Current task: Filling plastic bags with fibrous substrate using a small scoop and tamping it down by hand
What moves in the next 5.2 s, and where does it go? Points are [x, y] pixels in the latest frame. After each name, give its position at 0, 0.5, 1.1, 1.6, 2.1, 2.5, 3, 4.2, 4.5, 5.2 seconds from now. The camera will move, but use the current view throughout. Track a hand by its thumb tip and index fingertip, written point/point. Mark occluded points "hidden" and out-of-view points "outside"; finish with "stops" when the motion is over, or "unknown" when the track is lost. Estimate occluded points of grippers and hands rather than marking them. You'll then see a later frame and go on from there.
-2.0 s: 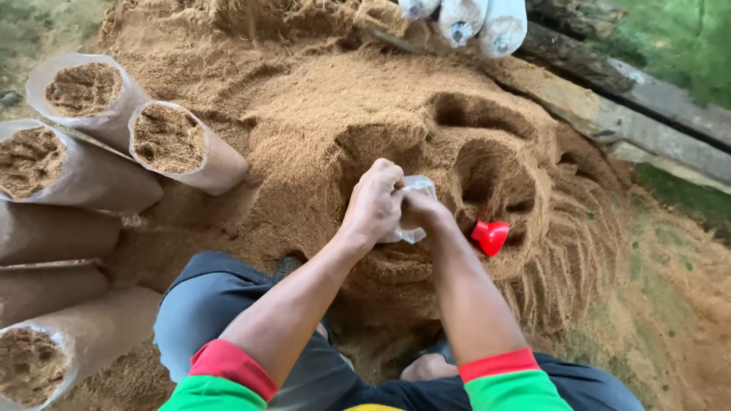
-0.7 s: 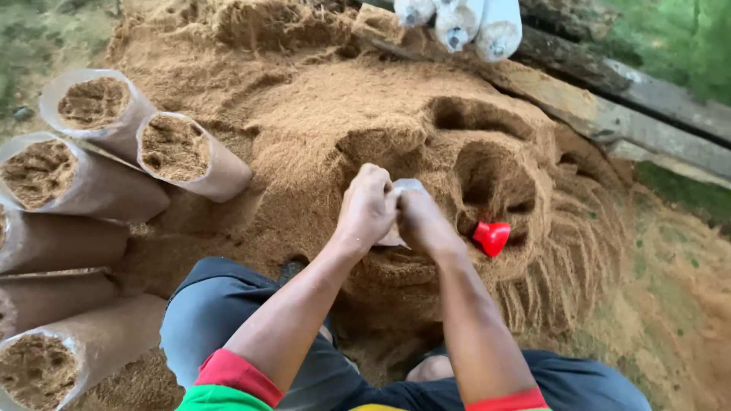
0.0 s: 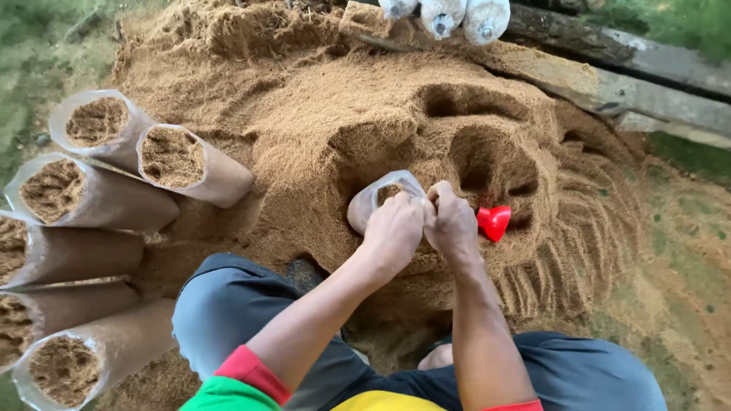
clear plastic bag partly filled with substrate: [382, 199] [384, 206] [383, 209] [385, 210] [391, 209] [391, 200] [400, 201] [418, 182] stops
red funnel-shaped scoop: [493, 221] [493, 221] [493, 221] [493, 221] [493, 221] [493, 221] [493, 221] [459, 202] [497, 202] [478, 202]
left hand: [414, 220]/[414, 218] [407, 213]/[405, 216] [390, 204]/[385, 208] [403, 230]/[398, 216] [407, 212]/[402, 200] [410, 216]/[405, 210] [379, 199]/[391, 189] [402, 175]/[417, 160] [402, 177]/[417, 159] [408, 177]/[426, 149]
right hand: [428, 204]/[431, 202] [427, 209]/[429, 206] [426, 209]/[427, 208] [429, 211]/[430, 211] [428, 213]/[429, 210] [432, 201]/[431, 202] [435, 193]/[435, 194] [460, 215]/[475, 199] [486, 204]/[515, 198] [471, 207]/[476, 199]

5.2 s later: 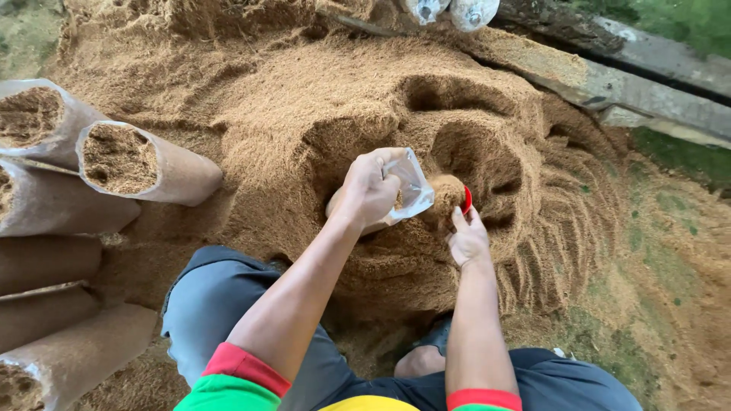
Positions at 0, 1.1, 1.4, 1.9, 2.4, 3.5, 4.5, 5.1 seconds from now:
clear plastic bag partly filled with substrate: [400, 191] [386, 180] [388, 182] [391, 184] [390, 185] [377, 198] [370, 210] [375, 198]
red funnel-shaped scoop: [461, 201] [440, 157] [468, 178] [445, 189] [435, 166] [463, 200] stops
left hand: [386, 185]/[406, 153] [372, 160]/[394, 138] [371, 164]/[391, 141] [376, 167]/[394, 141] [374, 162]/[395, 139] [360, 193]/[380, 163] [349, 211]/[356, 190] [349, 211]/[346, 176]
right hand: [454, 206]/[460, 198] [434, 180]/[464, 157] [453, 190]/[482, 174] [443, 196]/[452, 189] [438, 182]/[459, 161] [411, 193]/[415, 188] [348, 209]/[342, 201] [354, 216]/[354, 222]

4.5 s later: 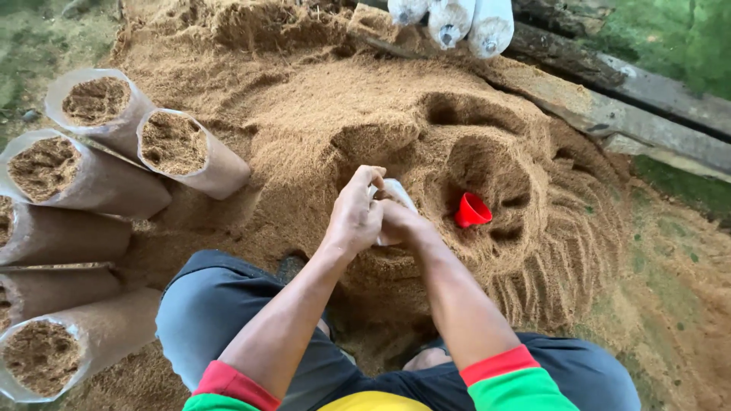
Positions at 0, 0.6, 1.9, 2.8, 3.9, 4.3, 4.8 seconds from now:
left hand: [377, 203]/[386, 185] [377, 205]/[376, 173] [413, 208]/[407, 212] [407, 214]/[404, 213] [365, 196]/[373, 187] [364, 192]/[369, 172] [362, 214]/[355, 222]
right hand: [369, 209]/[364, 201] [371, 219]/[370, 225] [424, 220]/[424, 217] [423, 221]/[422, 216] [363, 257]/[371, 201] [370, 253]/[377, 203] [385, 235]/[377, 240]

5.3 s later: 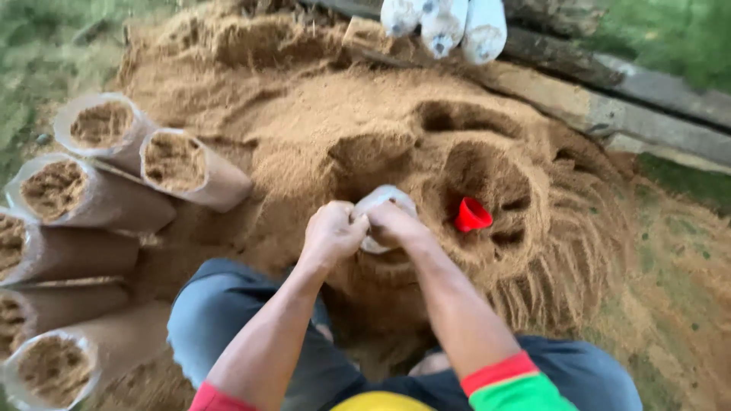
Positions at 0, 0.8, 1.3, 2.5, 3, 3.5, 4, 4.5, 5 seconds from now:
clear plastic bag partly filled with substrate: [384, 216] [382, 217] [376, 216] [387, 216] [387, 213] [393, 210] [400, 211] stops
red funnel-shaped scoop: [473, 215] [473, 215] [473, 215] [473, 215] [473, 215] [473, 215] [467, 217] [483, 200] [476, 188]
left hand: [362, 220]/[357, 230] [358, 195]/[360, 195] [345, 209]/[342, 203] [364, 217]/[350, 217] [359, 202]/[358, 196] [365, 193]/[378, 198] [365, 200]/[379, 197] [364, 199]/[383, 193] [377, 206]/[383, 195]
right hand: [365, 235]/[372, 234] [406, 223]/[410, 212] [406, 203]/[397, 198] [416, 202]/[413, 191] [416, 186]/[411, 184] [431, 179]/[431, 177] [478, 218]/[485, 221] [482, 202]/[507, 204] [464, 200]/[481, 183]

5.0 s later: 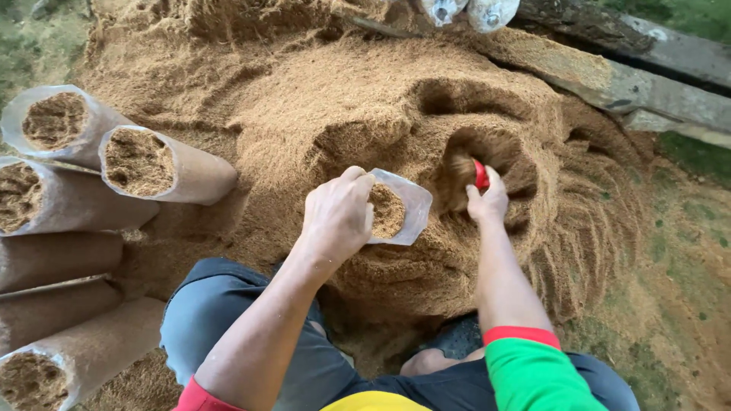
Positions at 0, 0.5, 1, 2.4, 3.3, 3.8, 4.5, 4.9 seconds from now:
clear plastic bag partly filled with substrate: [392, 209] [396, 209] [409, 209] [398, 207] [384, 220] [396, 210] [385, 216] [391, 208]
red funnel-shaped scoop: [479, 175] [469, 189] [481, 184] [461, 230] [419, 199] [479, 195] [461, 241] [461, 241]
left hand: [362, 208]/[370, 194] [367, 199]/[386, 184] [390, 192]/[405, 181] [372, 198]/[392, 177] [376, 207]/[404, 185] [371, 209]/[400, 198] [358, 207]/[367, 156] [346, 207]/[352, 158]
right hand: [466, 186]/[485, 168] [480, 192]/[476, 194] [485, 194]/[496, 179] [460, 233]/[469, 229] [411, 231]/[446, 189] [483, 210]/[505, 208] [397, 201]/[389, 203] [386, 212]/[391, 208]

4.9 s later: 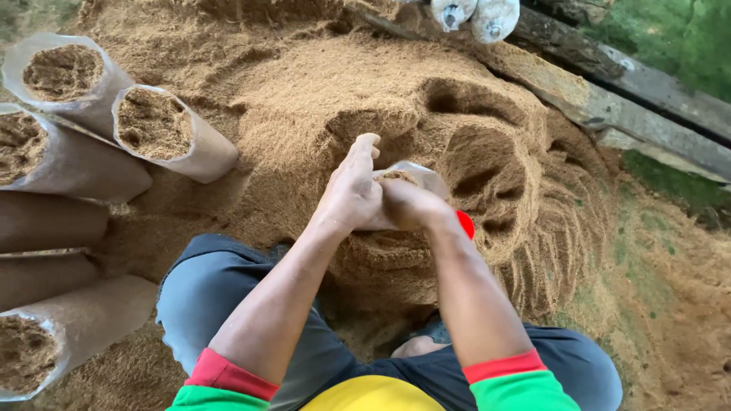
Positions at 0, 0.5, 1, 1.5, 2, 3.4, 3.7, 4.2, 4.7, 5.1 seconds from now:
clear plastic bag partly filled with substrate: [402, 194] [401, 197] [397, 203] [392, 198] [375, 195] [384, 203] [383, 201] [385, 201] [407, 204] [395, 201]
left hand: [368, 186]/[376, 140] [362, 191]/[369, 142] [365, 160]/[360, 160] [364, 190]/[371, 157] [421, 208]/[421, 210] [399, 186]/[402, 192] [400, 187]/[399, 190] [402, 212]/[393, 207] [397, 188]/[398, 184] [362, 192]/[376, 192]
right hand: [391, 200]/[395, 197] [376, 220]/[371, 202] [382, 202]/[383, 203] [416, 182]/[414, 181] [429, 193]/[426, 196] [432, 202]/[427, 202] [431, 201]/[427, 202] [436, 200]/[431, 201] [433, 201]/[430, 200] [431, 186]/[426, 188]

